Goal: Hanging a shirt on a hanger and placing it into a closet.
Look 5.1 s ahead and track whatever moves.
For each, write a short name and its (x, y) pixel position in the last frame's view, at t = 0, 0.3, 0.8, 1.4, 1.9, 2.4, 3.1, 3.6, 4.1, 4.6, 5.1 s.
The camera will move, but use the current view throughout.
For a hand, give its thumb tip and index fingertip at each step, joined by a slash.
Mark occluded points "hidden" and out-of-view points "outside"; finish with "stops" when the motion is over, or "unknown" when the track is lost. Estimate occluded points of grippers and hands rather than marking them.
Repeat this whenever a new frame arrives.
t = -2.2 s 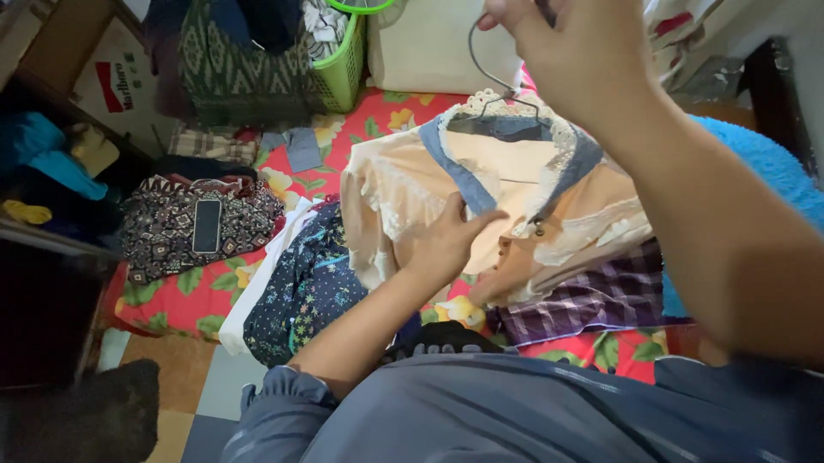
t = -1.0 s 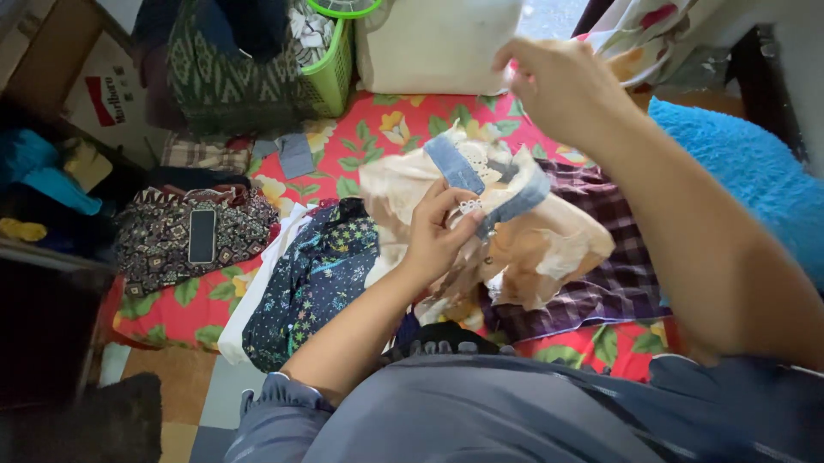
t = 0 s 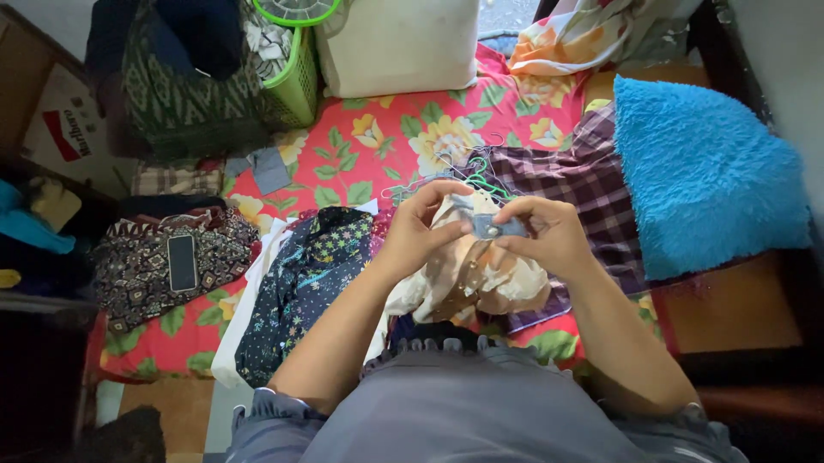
left hand: (469, 230)/(467, 193) (450, 215)/(448, 196) (464, 221)/(461, 209) (471, 237)/(461, 226) (470, 241)/(464, 227) (473, 237)/(471, 223) (480, 229)/(473, 221) (472, 236)/(476, 221) (470, 239)/(470, 224) (477, 238)/(471, 227) (473, 231)/(480, 221)
right hand: (498, 246)/(497, 221) (507, 242)/(504, 219) (484, 231)/(488, 218) (480, 232)/(484, 221) (477, 237)/(482, 217) (478, 239)/(485, 219) (486, 229)/(495, 218) (487, 233)/(494, 226) (487, 236)/(489, 227) (486, 232)/(495, 224) (496, 227)/(506, 222)

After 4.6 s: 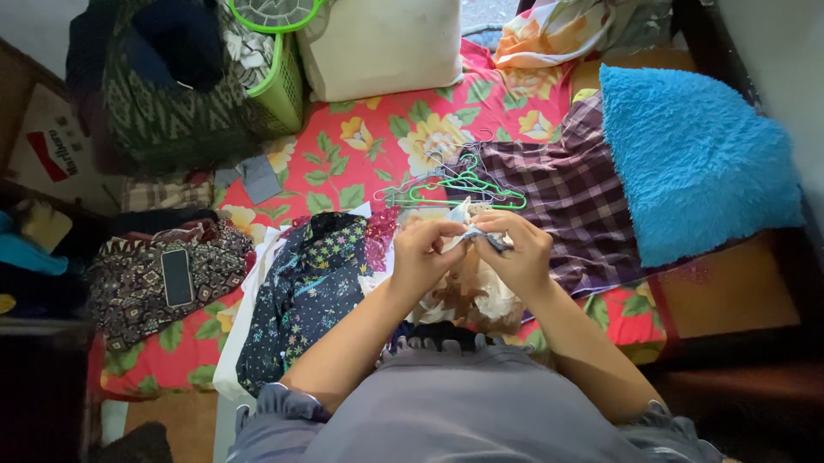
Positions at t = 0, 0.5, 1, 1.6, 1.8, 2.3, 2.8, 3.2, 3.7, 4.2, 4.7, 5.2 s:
peach shirt with denim and lace collar: (463, 277) (467, 272) (451, 272) (453, 271) (454, 267) (454, 263) (457, 265) (455, 266) (451, 263) (451, 262) (443, 245) (433, 233)
left hand: (467, 239)/(461, 228) (463, 233)/(469, 222) (468, 235)/(479, 223) (472, 238)/(482, 222) (472, 236)/(479, 223) (471, 241)/(476, 204) (477, 246)/(479, 216) (472, 236)/(473, 220) (458, 226)/(465, 220) (461, 224)/(467, 216) (436, 200)/(446, 186) (433, 190)/(452, 177)
right hand: (475, 232)/(484, 225) (485, 228)/(494, 222) (480, 234)/(489, 230) (494, 228)/(489, 230) (491, 228)/(485, 231) (488, 222)/(489, 227) (492, 223)/(491, 224) (486, 232)/(485, 215) (479, 225)/(475, 213) (470, 223)/(481, 216) (452, 246)/(471, 214) (448, 227)/(459, 187)

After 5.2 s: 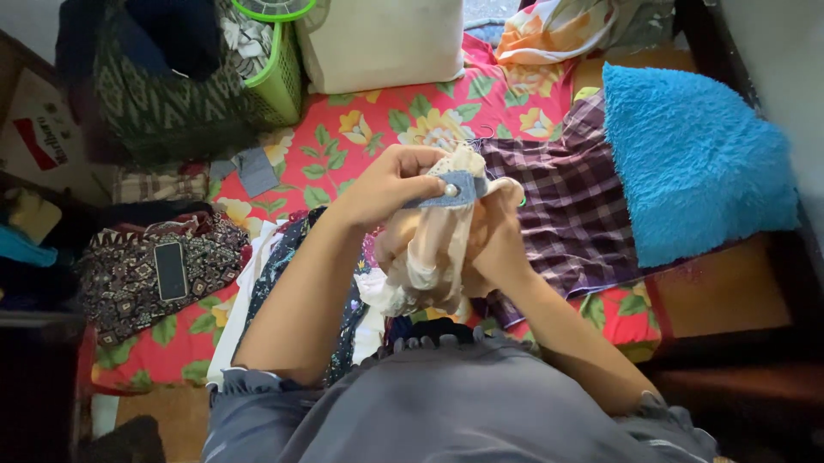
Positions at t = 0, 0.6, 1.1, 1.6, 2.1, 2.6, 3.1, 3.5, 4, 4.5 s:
peach shirt with denim and lace collar: (440, 234) (437, 221) (443, 221) (450, 241) (471, 252) (469, 261) (460, 268) (458, 264) (457, 271) (460, 274)
left hand: (443, 191)/(462, 178) (415, 160)/(439, 116) (439, 150)/(430, 114) (427, 185)/(427, 186) (461, 235)/(463, 227) (453, 214)/(458, 219) (473, 243)/(469, 228) (461, 242)/(463, 204) (460, 239)/(464, 214) (463, 243)/(464, 224)
right hand: (455, 228)/(467, 188) (494, 207)/(490, 201) (458, 219)/(461, 212) (468, 220)/(467, 208) (507, 202)/(503, 185) (486, 239)/(474, 229) (472, 232)/(468, 215) (485, 223)/(488, 214) (475, 232)/(477, 218) (471, 241)/(478, 236)

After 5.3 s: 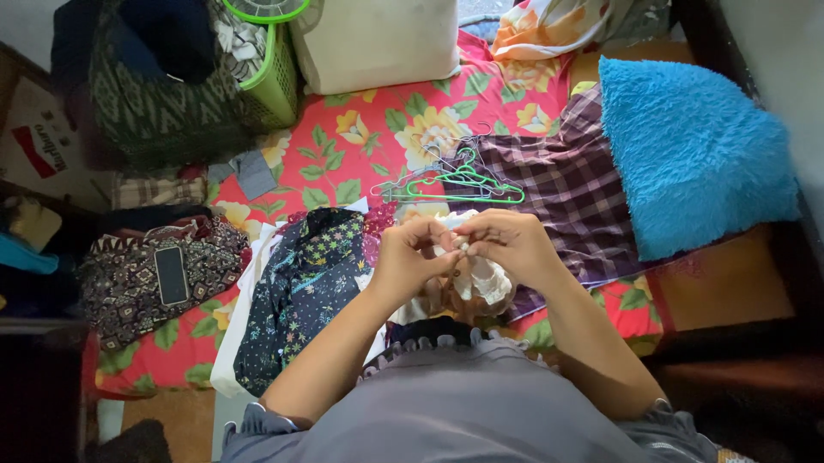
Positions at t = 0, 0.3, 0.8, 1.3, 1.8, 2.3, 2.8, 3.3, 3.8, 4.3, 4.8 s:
peach shirt with denim and lace collar: (461, 273) (464, 274) (462, 268) (462, 264) (461, 258) (454, 266) (464, 266) (467, 257) (478, 257) (455, 273) (461, 268)
left hand: (458, 253)/(449, 249) (457, 256)/(446, 251) (454, 246)/(453, 237) (459, 252)/(444, 257) (464, 259)/(449, 263) (454, 243)/(458, 227) (469, 256)/(453, 221) (433, 241)/(441, 239) (475, 260)/(463, 259) (457, 226)/(468, 233) (452, 244)/(451, 211)
right hand: (472, 247)/(463, 227) (468, 249)/(466, 235) (469, 235)/(476, 230) (470, 238)/(471, 231) (471, 242)/(475, 236) (470, 236)/(477, 234) (476, 227)/(478, 228) (492, 205)/(494, 198) (500, 192)/(499, 186) (464, 259)/(470, 234) (501, 233)/(503, 228)

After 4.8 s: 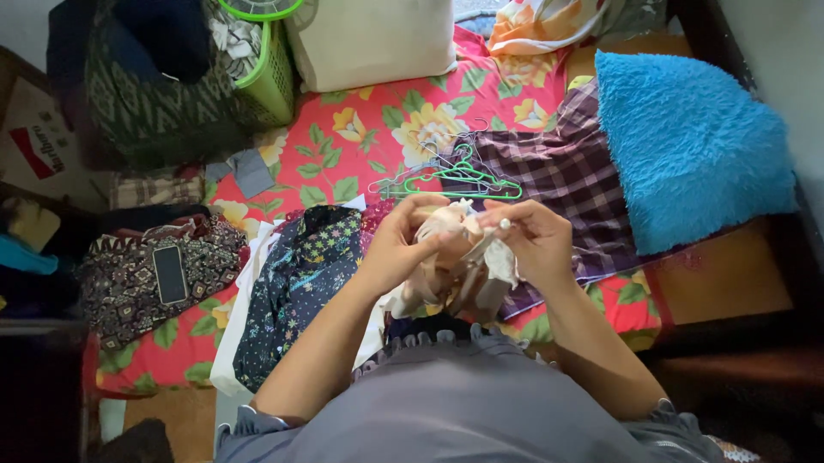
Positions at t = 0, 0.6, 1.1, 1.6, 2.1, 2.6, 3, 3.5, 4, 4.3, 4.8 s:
left hand: (447, 239)/(445, 206) (452, 266)/(442, 223) (440, 255)/(438, 255) (447, 240)/(447, 240) (448, 246)/(448, 240) (449, 265)/(445, 253) (443, 252)/(442, 242) (446, 255)/(447, 242) (447, 240)/(448, 240) (461, 260)/(446, 237) (457, 259)/(438, 231)
right hand: (495, 228)/(497, 222) (465, 257)/(458, 249) (467, 254)/(462, 241) (466, 243)/(463, 231) (459, 242)/(461, 233) (461, 259)/(452, 234) (452, 248)/(456, 236) (458, 243)/(462, 236) (459, 239)/(463, 239) (470, 218)/(473, 218) (471, 209)/(477, 207)

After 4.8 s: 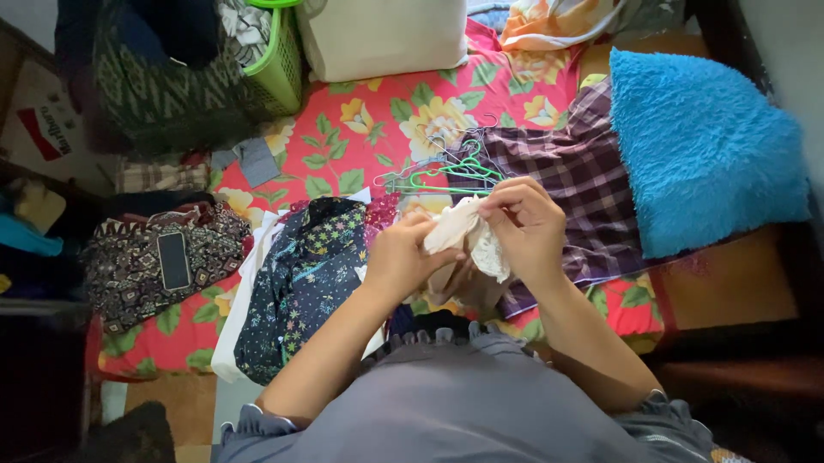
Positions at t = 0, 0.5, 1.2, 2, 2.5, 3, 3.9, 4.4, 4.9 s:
peach shirt with denim and lace collar: (466, 252) (468, 253) (471, 252) (443, 260) (445, 271) (445, 275) (446, 278) (447, 283) (453, 281)
left hand: (463, 257)/(446, 227) (468, 246)/(458, 220) (457, 243)/(460, 224) (428, 242)/(431, 212) (395, 269)/(380, 257) (415, 254)/(420, 252) (449, 252)/(449, 244) stops
right hand: (481, 206)/(487, 204) (482, 207)/(490, 202) (494, 202)/(501, 197) (487, 243)/(487, 232) (516, 221)/(512, 223) (488, 243)/(489, 238) (461, 252)/(465, 250) (459, 255)/(455, 238) (460, 249)/(459, 239)

